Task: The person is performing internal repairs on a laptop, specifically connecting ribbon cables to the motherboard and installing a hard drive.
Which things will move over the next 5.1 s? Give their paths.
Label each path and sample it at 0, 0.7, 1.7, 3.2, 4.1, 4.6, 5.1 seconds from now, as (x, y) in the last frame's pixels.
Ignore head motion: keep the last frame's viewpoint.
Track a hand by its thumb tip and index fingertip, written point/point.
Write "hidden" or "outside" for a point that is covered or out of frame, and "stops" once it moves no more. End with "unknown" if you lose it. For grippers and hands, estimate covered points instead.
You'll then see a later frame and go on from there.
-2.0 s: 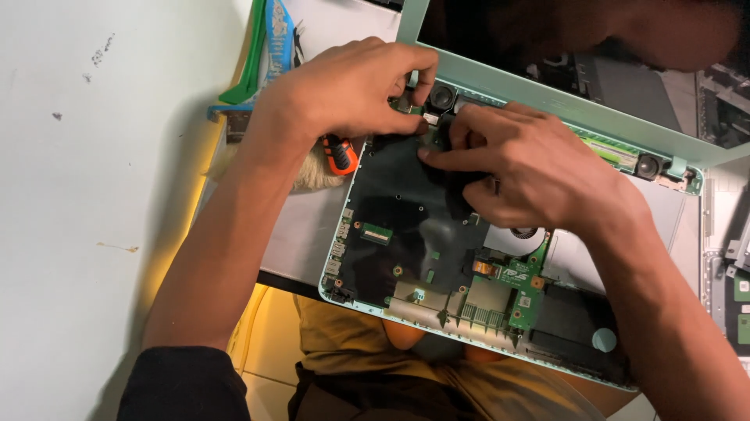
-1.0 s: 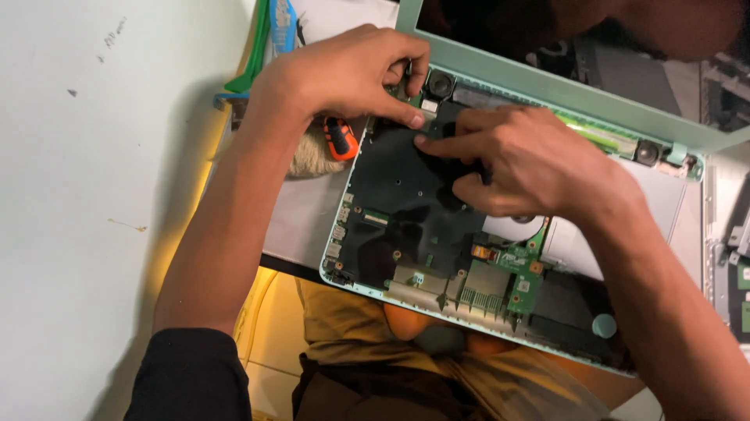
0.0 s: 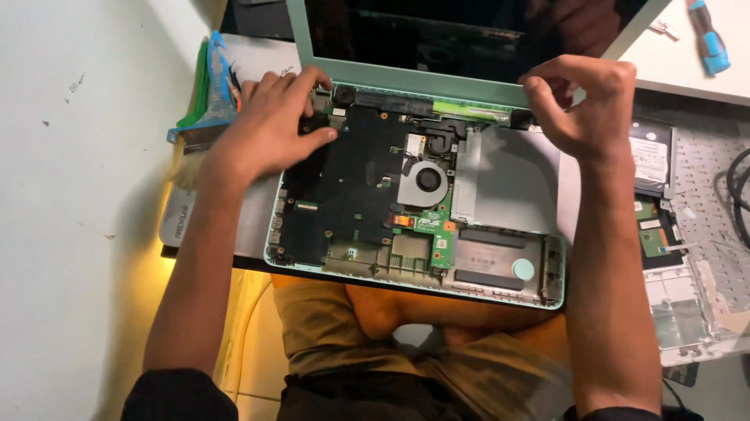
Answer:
left hand: (325, 135)/(325, 87) (391, 111)/(402, 100) (395, 128)/(402, 112) (397, 129)/(404, 121) (398, 128)/(405, 121) (397, 124)/(412, 117) (409, 126)/(422, 116)
right hand: (534, 83)/(530, 82) (451, 130)/(444, 111) (429, 123)/(427, 121) (423, 125)/(422, 119) (443, 164)/(416, 115) (491, 126)/(463, 100) (487, 123)/(463, 100)

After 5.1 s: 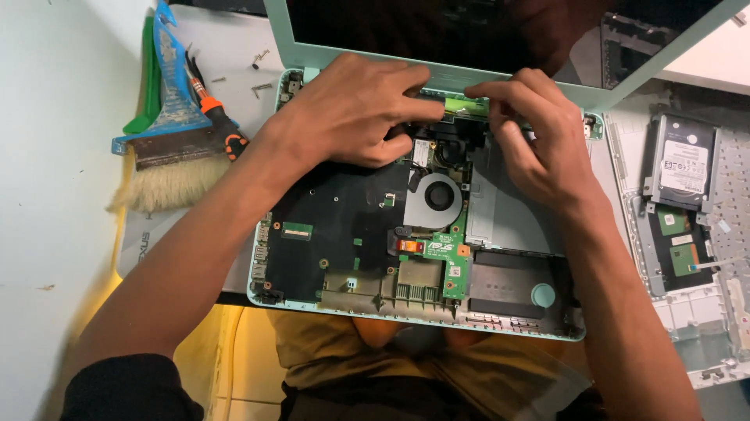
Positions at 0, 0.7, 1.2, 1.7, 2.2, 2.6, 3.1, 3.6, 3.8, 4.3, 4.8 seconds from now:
left hand: (403, 128)/(419, 115) (394, 125)/(418, 112) (371, 130)/(401, 124) (376, 132)/(400, 121) (386, 140)/(410, 126) (361, 62)/(324, 78) (393, 170)/(403, 164) (385, 178)/(401, 170) (395, 178)/(401, 168) (403, 177)/(397, 145) (436, 285)/(439, 245)
right hand: (502, 126)/(471, 95) (507, 119)/(480, 91) (501, 120)/(478, 90) (498, 124)/(477, 93) (514, 116)/(492, 84) (539, 103)/(521, 73) (529, 105)/(513, 85) (523, 108)/(508, 90) (519, 111)/(500, 95) (511, 110)/(495, 98) (510, 118)/(496, 103)

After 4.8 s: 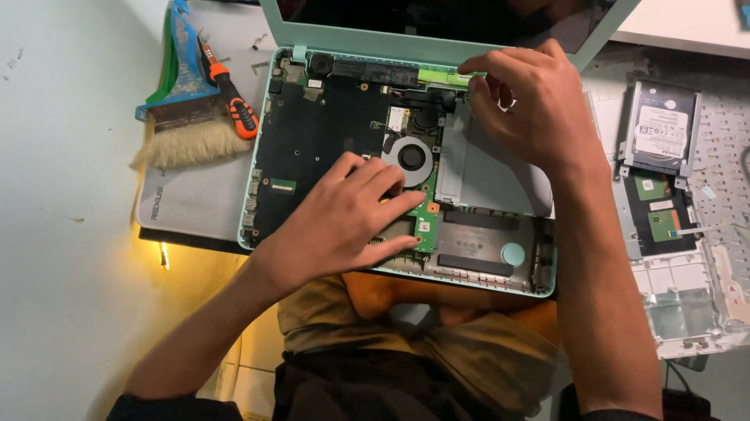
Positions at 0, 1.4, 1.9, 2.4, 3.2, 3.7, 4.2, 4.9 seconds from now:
orange and black screwdriver: (224, 82) (224, 82) (224, 82) (224, 81) (335, 70) (494, 56) (651, 41) (599, 68)
small black screw: (254, 47) (254, 47) (254, 47) (254, 47) (254, 47) (254, 47) (254, 47) (270, 53)
left hand: (413, 234)/(414, 194) (224, 120)/(200, 100) (230, 111)/(210, 99) (226, 107)/(211, 97) (341, 102)/(313, 61) (251, 60)/(254, 66) (280, 73)/(278, 71) (284, 74)/(280, 69)

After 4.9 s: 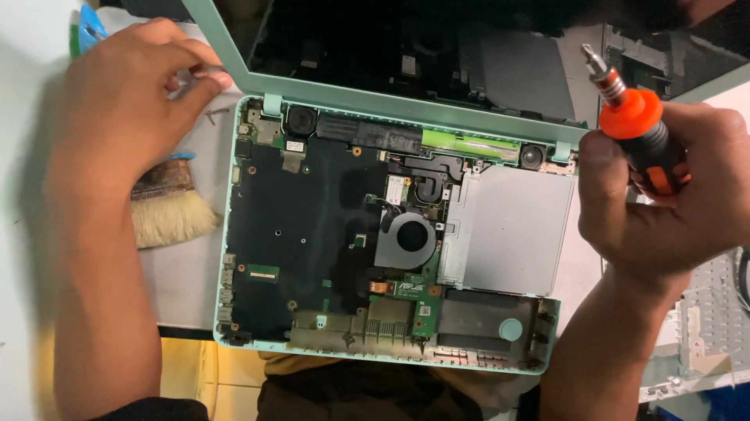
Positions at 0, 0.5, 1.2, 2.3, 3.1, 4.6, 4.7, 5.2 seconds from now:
orange and black screwdriver: (642, 134) (593, 132) (582, 161) (566, 160) (581, 160) (567, 164) stops
small black screw: (185, 92) (206, 87) hidden (497, 157) (503, 151) (491, 162) (492, 163) (485, 164)
left hand: (218, 82)/(211, 72) (210, 74)/(215, 71) (413, 194)/(428, 182) (461, 162)/(465, 148) (465, 162)/(475, 152) (471, 165)/(467, 161) (469, 162)/(469, 159) (464, 159)/(474, 152)
right hand: (604, 129)/(645, 119) (556, 124)/(596, 123) (588, 188)/(591, 160) (560, 174)/(563, 152) (575, 173)/(575, 150) (561, 172)/(568, 152) stops

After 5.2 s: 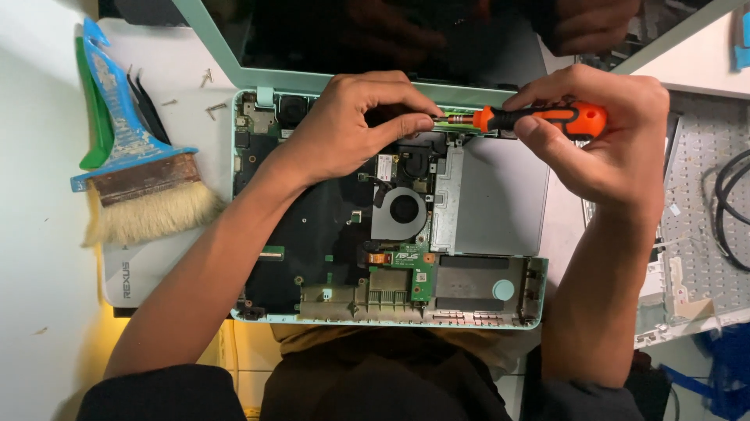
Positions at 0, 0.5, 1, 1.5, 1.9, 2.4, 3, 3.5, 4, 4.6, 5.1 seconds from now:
orange and black screwdriver: (523, 119) (518, 122) (512, 128) (511, 130) (513, 128) (510, 131) (526, 128) (536, 125) (533, 128) stops
small black screw: (436, 119) (436, 120) (434, 123) (436, 128) (434, 125) (435, 127) (449, 137) (462, 137) stops
left hand: (428, 125)/(437, 117) (427, 126)/(431, 122) (424, 127)/(433, 121) (426, 130)/(436, 123) (425, 130)/(434, 122) (425, 131)/(431, 125) (438, 155)/(451, 135) (435, 148)/(449, 129) (435, 148)/(447, 132) stops
right hand: (517, 131)/(522, 108) (510, 138)/(511, 111) (506, 142)/(502, 120) (506, 143)/(502, 121) (508, 141)/(505, 119) (504, 143)/(497, 123) (519, 126)/(524, 96) (522, 125)/(527, 107) (517, 127)/(525, 110) stops

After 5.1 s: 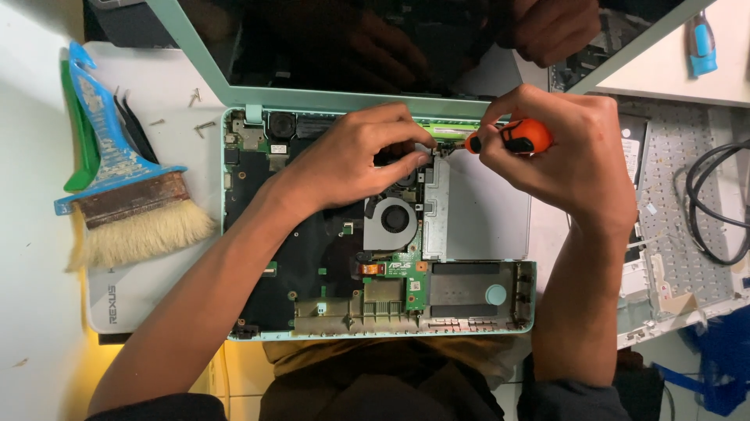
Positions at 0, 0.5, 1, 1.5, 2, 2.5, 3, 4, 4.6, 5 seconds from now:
orange and black screwdriver: (505, 139) (500, 138) (479, 123) (460, 120) (462, 123) (473, 122) (475, 119) (474, 129) (470, 111) (461, 118)
left hand: (419, 160)/(428, 148) (418, 160)/(427, 149) (419, 160)/(432, 138) (440, 158)/(454, 133) (437, 158)/(452, 137) (441, 154)/(458, 137) (451, 157)/(457, 142) (443, 161)/(460, 136) (435, 137)/(461, 135) (431, 138)/(463, 130)
right hand: (491, 139)/(497, 125) (476, 129)/(494, 120) (470, 103)/(502, 101) (441, 115)/(497, 115) (457, 121)/(492, 104) (452, 102)/(501, 104) (444, 97)/(515, 115) (464, 113)/(505, 114) (449, 112)/(502, 93) (452, 113)/(490, 95)

